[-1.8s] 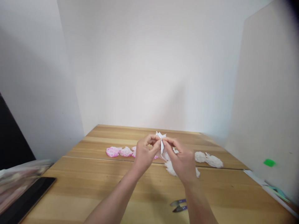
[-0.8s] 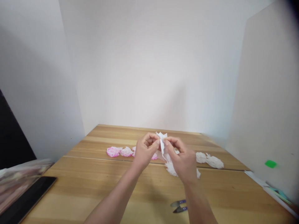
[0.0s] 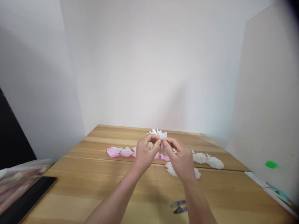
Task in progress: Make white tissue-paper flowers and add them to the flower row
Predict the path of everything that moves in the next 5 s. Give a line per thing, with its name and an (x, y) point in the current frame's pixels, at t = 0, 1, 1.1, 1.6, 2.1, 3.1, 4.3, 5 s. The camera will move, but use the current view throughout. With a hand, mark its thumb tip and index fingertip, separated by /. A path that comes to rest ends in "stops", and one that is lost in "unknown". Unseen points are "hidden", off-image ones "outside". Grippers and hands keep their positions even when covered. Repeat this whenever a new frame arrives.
white tissue-paper flower: (160, 136) (159, 138) (160, 138) (158, 160) (152, 132) (155, 176) (169, 192) (166, 170)
left hand: (159, 141)/(160, 143) (152, 136)/(156, 139) (147, 140)/(151, 144) (153, 150)/(154, 156) (155, 137)/(152, 134) (155, 165)/(154, 157) (131, 191)/(135, 192) (130, 193)/(133, 193)
right hand: (165, 142)/(161, 142) (166, 138)/(163, 135) (168, 135)/(165, 134) (164, 150)/(160, 149) (157, 139)/(154, 132) (165, 168)/(164, 163) (173, 181)/(171, 182) (169, 168)/(164, 163)

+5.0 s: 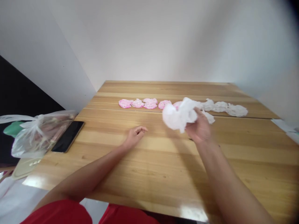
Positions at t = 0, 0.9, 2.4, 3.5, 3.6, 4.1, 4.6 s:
white tissue-paper flower: (180, 115) (154, 118) (155, 129) (154, 134) (153, 134) (154, 134) (156, 136)
left hand: (144, 133)/(147, 133) (145, 129)/(147, 128) (152, 138)/(151, 143) (155, 140)/(153, 142) stops
right hand: (185, 112)/(179, 109) (163, 116)/(159, 113) (161, 132)/(155, 131) (158, 142)/(155, 140) (158, 141)/(156, 142) (160, 139)/(156, 138) (161, 137)/(161, 139)

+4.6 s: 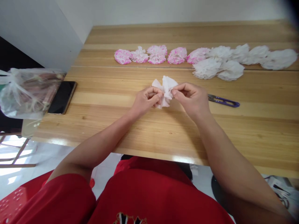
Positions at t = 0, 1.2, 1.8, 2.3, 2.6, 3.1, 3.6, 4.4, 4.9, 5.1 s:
left hand: (164, 93)/(161, 97) (164, 97)/(161, 99) (164, 93)/(160, 99) (161, 88)/(159, 91) (162, 92)/(157, 98) (164, 93)/(158, 99) (157, 87)/(154, 97) (157, 85)/(154, 97) (164, 92)/(160, 98) (162, 89)/(159, 99)
right hand: (172, 92)/(171, 94) (163, 99)/(167, 78) (177, 85)/(179, 92) (170, 90)/(172, 95) (166, 93)/(175, 77) (173, 89)/(172, 91) (173, 88)/(172, 93) (176, 87)/(176, 76) (170, 91)/(175, 75) (177, 87)/(179, 73)

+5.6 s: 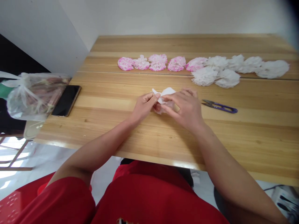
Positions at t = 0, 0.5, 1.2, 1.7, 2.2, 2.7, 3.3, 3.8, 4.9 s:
left hand: (161, 93)/(159, 105) (167, 99)/(162, 105) (166, 102)/(163, 103) (165, 101)/(163, 102) (164, 100)/(162, 101) (164, 99)/(162, 99) (164, 102)/(164, 106) (162, 104)/(163, 106) (164, 103)/(163, 105)
right hand: (165, 104)/(164, 102) (169, 100)/(166, 102) (167, 101)/(163, 101) (169, 100)/(164, 99) (168, 101)/(165, 102) (169, 101)/(166, 103) (168, 101)/(166, 104) (168, 103)/(165, 106) (168, 103)/(166, 108)

